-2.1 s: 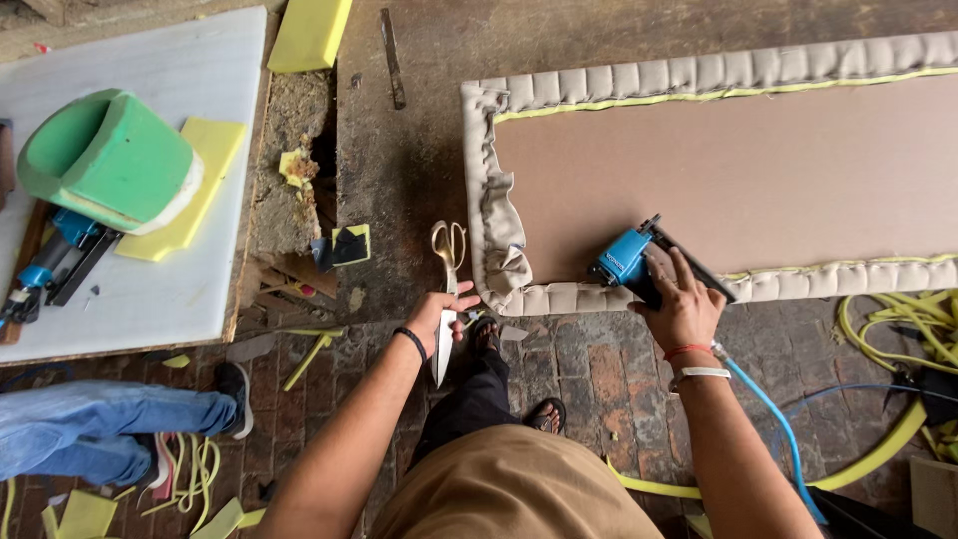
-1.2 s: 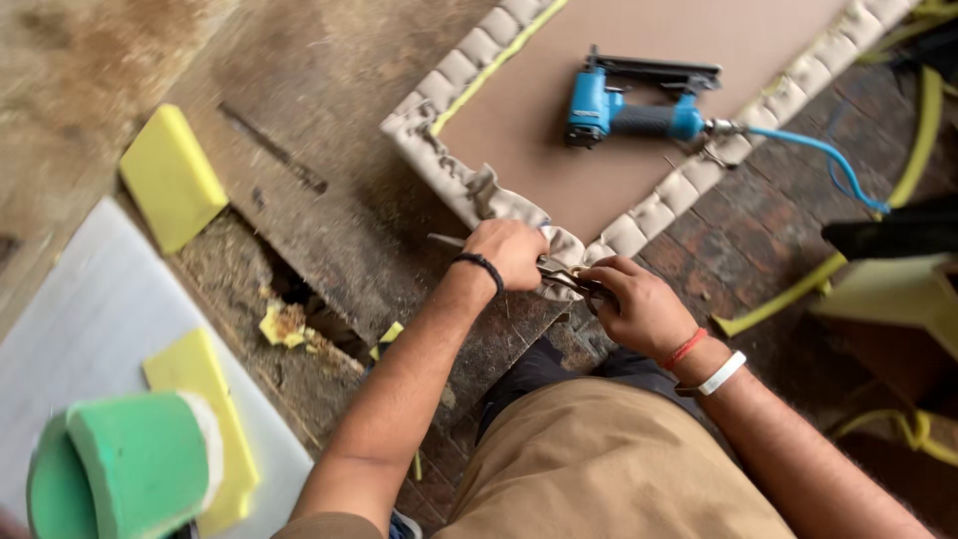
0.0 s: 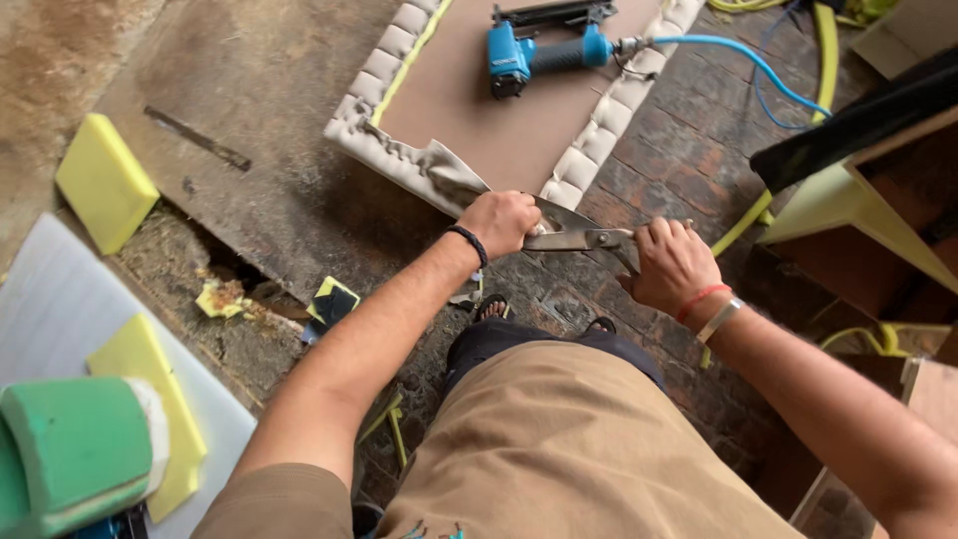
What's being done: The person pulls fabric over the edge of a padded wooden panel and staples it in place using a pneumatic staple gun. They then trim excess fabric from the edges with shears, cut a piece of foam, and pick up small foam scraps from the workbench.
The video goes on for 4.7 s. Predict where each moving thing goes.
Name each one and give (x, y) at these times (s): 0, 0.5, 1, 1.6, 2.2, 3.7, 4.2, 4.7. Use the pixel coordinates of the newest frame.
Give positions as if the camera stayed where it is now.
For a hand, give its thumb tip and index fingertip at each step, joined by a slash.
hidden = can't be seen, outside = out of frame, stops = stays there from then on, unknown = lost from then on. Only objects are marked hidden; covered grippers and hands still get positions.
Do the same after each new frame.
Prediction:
large metal shears with brass handles: (596, 240) (569, 237) (551, 237) (550, 242) (546, 241) (478, 208) (442, 184) (609, 337)
long padded panel with beige fabric edging: (516, 67) (507, 85) stops
strip of beige fabric with yellow foam: (461, 180) (463, 171) (469, 166) (477, 168) (482, 170) (517, 188) (555, 147) (502, 151)
left hand: (529, 228)/(528, 227) (544, 224)/(534, 223) (547, 220)/(537, 216) (549, 223)/(542, 224) (548, 225)/(542, 227) (588, 200)/(593, 195) (579, 163)/(587, 162) (443, 82)/(458, 86)
right hand: (617, 282)/(638, 242) (604, 274)/(627, 249) (563, 287)/(605, 255) (558, 291)/(600, 263) (561, 289)/(600, 255) (494, 232)/(509, 234) (450, 226)/(478, 225) (582, 372)/(600, 389)

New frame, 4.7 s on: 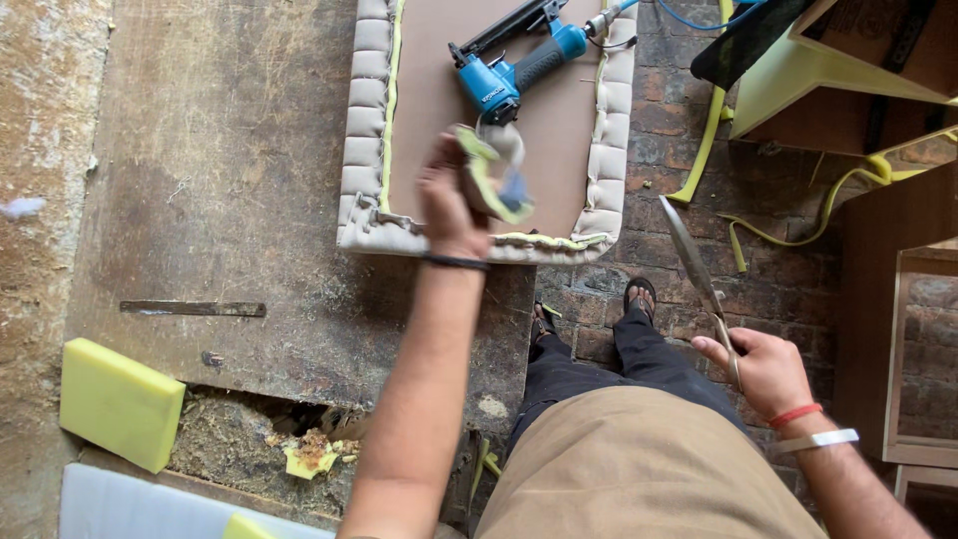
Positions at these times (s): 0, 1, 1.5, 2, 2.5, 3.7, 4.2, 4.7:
large metal shears with brass handles: (711, 299) (792, 350) (584, 222) (427, 159) stops
blue pneumatic staple gun: (518, 60) (518, 60) (518, 60) (521, 65) (662, 213) (632, 284) (616, 286) (623, 267)
strip of beige fabric with yellow foam: (491, 172) (705, 243) stops
left hand: (447, 140)/(465, 137) (557, 227)/(548, 221) (566, 212)/(552, 203) (448, 173)/(412, 149) (526, 169)/(500, 127) (526, 162)/(496, 116) stops
right hand: (696, 343)/(716, 349) (768, 360)/(793, 370) (602, 272)/(600, 253) (533, 131)/(517, 36) (659, 254)/(653, 228) (634, 315)/(644, 308) (629, 320)/(625, 287) (631, 298)/(639, 289)

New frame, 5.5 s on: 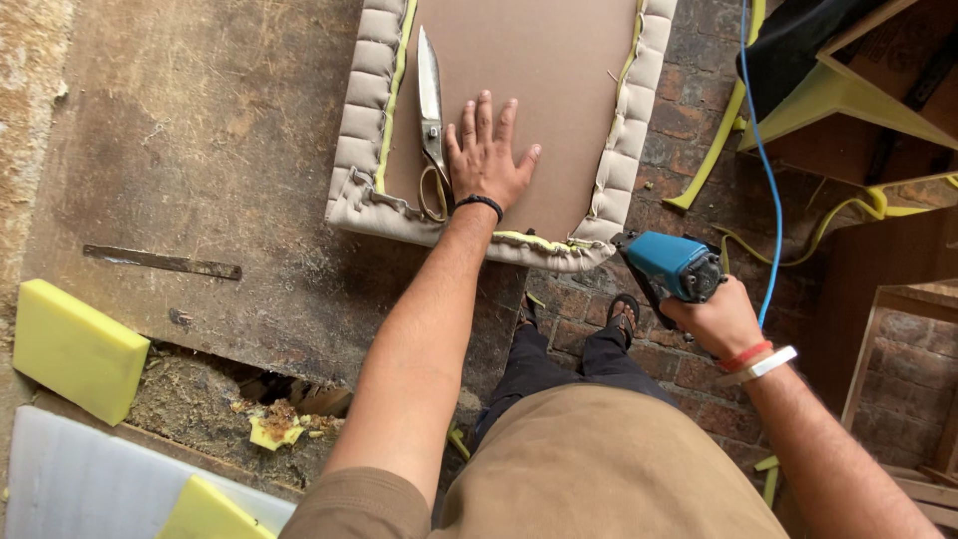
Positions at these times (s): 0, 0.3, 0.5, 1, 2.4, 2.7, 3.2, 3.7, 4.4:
large metal shears with brass handles: (431, 133) (431, 133) (431, 133) (431, 133) (431, 133) (431, 133) (431, 133) (431, 133) (448, 156)
blue pneumatic staple gun: (671, 269) (648, 275) (644, 270) (631, 268) (608, 260) (625, 255) (632, 253) (618, 257) (831, 118)
left hand: (533, 150)/(509, 98) (533, 150)/(508, 97) (533, 150)/(508, 97) (533, 148)/(510, 96) (537, 148)/(514, 96) (530, 156)/(514, 99) (530, 213)/(523, 171) (528, 233)/(523, 203) (460, 173)/(431, 159)
right hand: (665, 305)/(670, 293) (644, 304)/(655, 292) (643, 300)/(653, 282) (634, 295)/(650, 287) (610, 290)/(626, 285) (621, 286)/(630, 292) (628, 271)/(618, 258) (611, 275)/(626, 286) (775, 145)/(776, 117)

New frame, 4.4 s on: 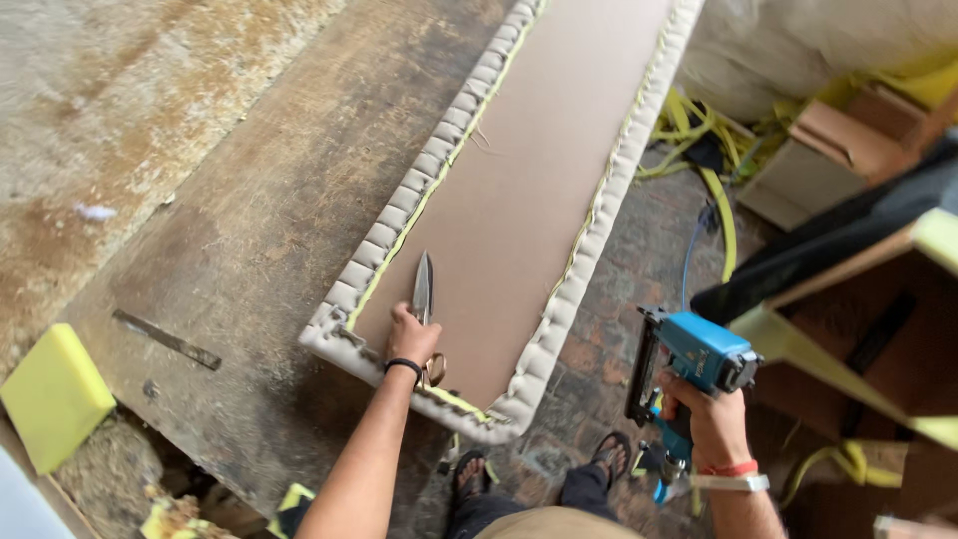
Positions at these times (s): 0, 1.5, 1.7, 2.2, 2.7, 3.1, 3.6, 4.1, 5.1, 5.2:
large metal shears with brass handles: (421, 314) (373, 181) (383, 175) (508, 133) (544, 112) (550, 118) (532, 129) (534, 131) (533, 144) (530, 139)
blue pneumatic staple gun: (692, 367) (609, 131) (588, 125) (590, 71) stops
small bunch of white threads: (482, 141) (482, 141) (482, 141) (482, 141) (469, 157) (460, 167) (455, 173) (455, 180) (457, 191) (458, 189)
left hand: (431, 329)/(412, 311) (383, 193)/(365, 190) (393, 189)/(376, 188) (527, 145)/(519, 156) (489, 148)/(467, 145) (456, 166)/(458, 170) (445, 170)/(444, 173) (456, 194)/(452, 189) (456, 198)/(456, 201) (456, 197)/(456, 199)
right hand: (663, 376)/(666, 354) (626, 167)/(626, 162) (601, 167)/(607, 149) (570, 162)/(556, 159) (561, 157)/(571, 166) (566, 144)/(584, 164) (546, 162)/(565, 169) (549, 163)/(569, 169) (547, 162)/(569, 174) (543, 157)/(564, 169)

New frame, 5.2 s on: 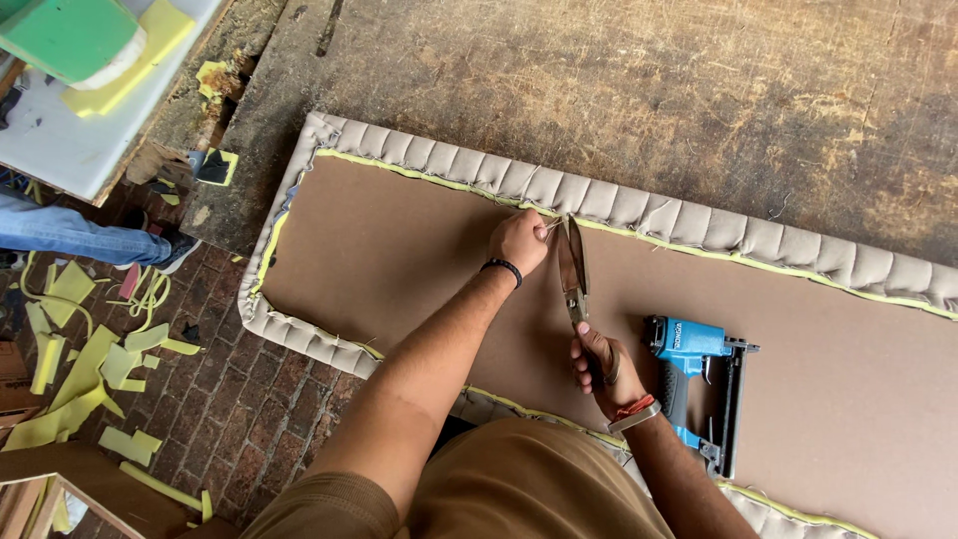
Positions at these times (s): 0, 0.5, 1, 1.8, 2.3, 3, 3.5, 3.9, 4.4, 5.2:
large metal shears with brass handles: (576, 302) (583, 306) (585, 306) (556, 306) (565, 313) (555, 304) (542, 287) (603, 315) (619, 341) (635, 340)
small bunch of white threads: (551, 226) (560, 221) (541, 234) (539, 183) (548, 191) (524, 181) (481, 189) (558, 222) (651, 212) (576, 244)
left hand: (539, 226)/(539, 226) (544, 232)/(543, 216) (540, 230)/(540, 230) (540, 175)/(540, 182) (549, 190)/(548, 188) (522, 170)/(528, 177) (477, 177)/(479, 184) (560, 225)/(555, 214) (650, 208)/(646, 213) (570, 242)/(566, 246)
right hand: (584, 325)/(578, 356) (591, 332)/(590, 362) (578, 336)/(590, 363) (567, 330)/(563, 364) (578, 337)/(571, 373) (570, 329)/(563, 364) (548, 313)/(551, 344) (597, 349)/(588, 377) (618, 373)/(598, 401) (618, 368)/(603, 398)

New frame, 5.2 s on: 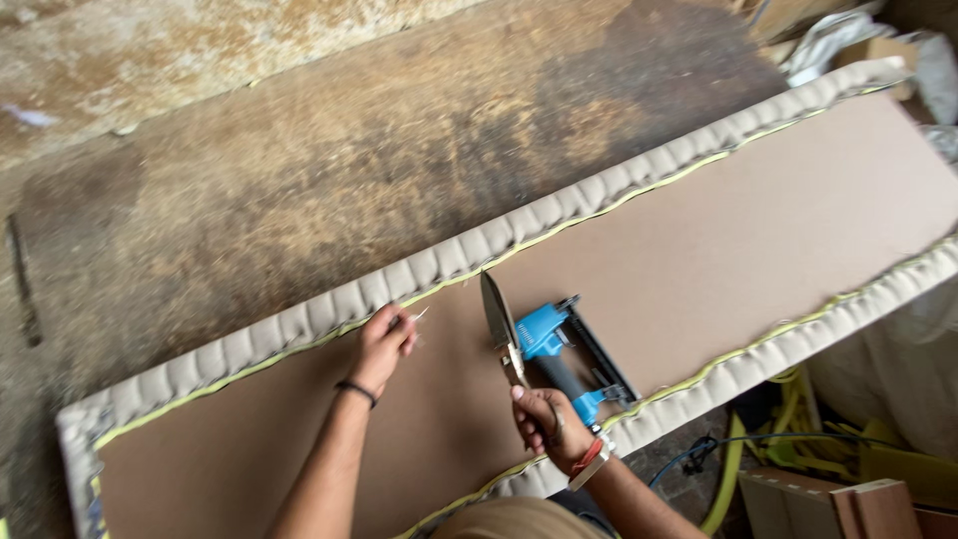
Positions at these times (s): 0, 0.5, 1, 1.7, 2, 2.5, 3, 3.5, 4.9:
large metal shears with brass handles: (510, 356) (506, 382) (403, 473) outside outside outside (291, 511) outside (19, 523)
small bunch of white threads: (416, 317) (380, 387) (285, 517) hidden hidden hidden hidden hidden hidden
left hand: (410, 321)/(409, 326) (367, 378)/(373, 382) (269, 516)/(274, 518) outside outside (391, 525)/(409, 506) (346, 478)/(356, 478) outside (306, 502)/(300, 470)
right hand: (516, 388)/(526, 419) (503, 405)/(519, 434) (439, 470)/(463, 483) outside outside outside (424, 475)/(425, 461) (309, 491)/(314, 482) (390, 475)/(392, 467)

